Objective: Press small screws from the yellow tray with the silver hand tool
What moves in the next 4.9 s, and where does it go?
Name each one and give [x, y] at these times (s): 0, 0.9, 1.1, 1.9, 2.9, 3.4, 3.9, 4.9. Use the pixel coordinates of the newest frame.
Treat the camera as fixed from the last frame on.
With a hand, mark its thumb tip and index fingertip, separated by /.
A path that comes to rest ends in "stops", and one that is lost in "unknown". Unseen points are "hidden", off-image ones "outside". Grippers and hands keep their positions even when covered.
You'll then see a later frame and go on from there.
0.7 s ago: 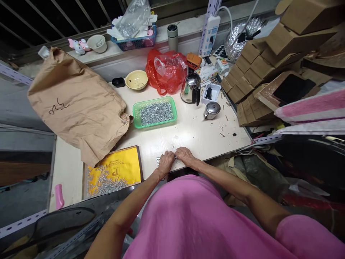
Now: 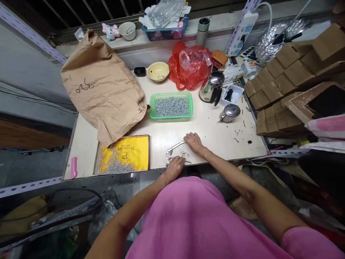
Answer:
silver hand press tool: [176, 151] [177, 154] [177, 152] [172, 154] [178, 149] [178, 149] [178, 149] [185, 148]
left hand: [183, 164]/[187, 161] [114, 159]/[116, 158] [113, 155]/[114, 154] [144, 151]/[145, 153] [176, 155]/[174, 158] [177, 155]/[174, 158] [174, 153]/[173, 156] [185, 148]/[186, 144]
right hand: [186, 141]/[185, 142] [166, 164]/[166, 166] [166, 163]/[165, 165] [180, 158]/[179, 155] [189, 150]/[187, 150] [187, 152]/[182, 135] [186, 148]/[186, 142] [188, 148]/[188, 144]

